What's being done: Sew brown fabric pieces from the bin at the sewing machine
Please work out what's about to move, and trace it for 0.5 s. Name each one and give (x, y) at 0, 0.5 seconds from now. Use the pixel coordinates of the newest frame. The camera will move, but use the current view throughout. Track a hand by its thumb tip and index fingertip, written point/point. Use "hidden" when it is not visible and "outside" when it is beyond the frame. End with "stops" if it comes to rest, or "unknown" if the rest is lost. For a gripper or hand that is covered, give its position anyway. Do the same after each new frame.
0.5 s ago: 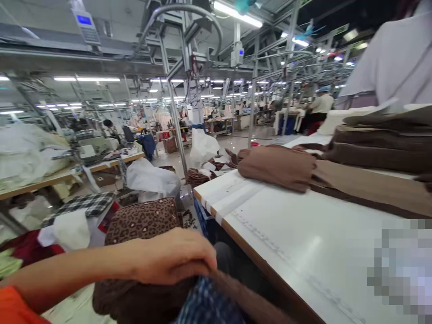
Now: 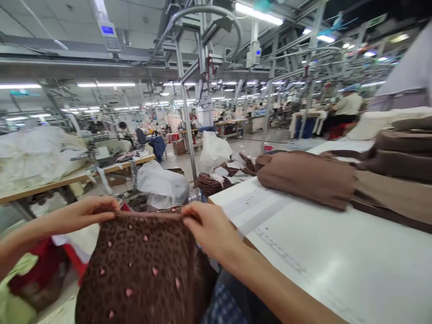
brown leopard-print fabric piece: (138, 268) (201, 237)
left hand: (120, 215)/(120, 218) (285, 213)/(289, 215)
right hand: (191, 224)/(184, 219) (372, 255)/(359, 245)

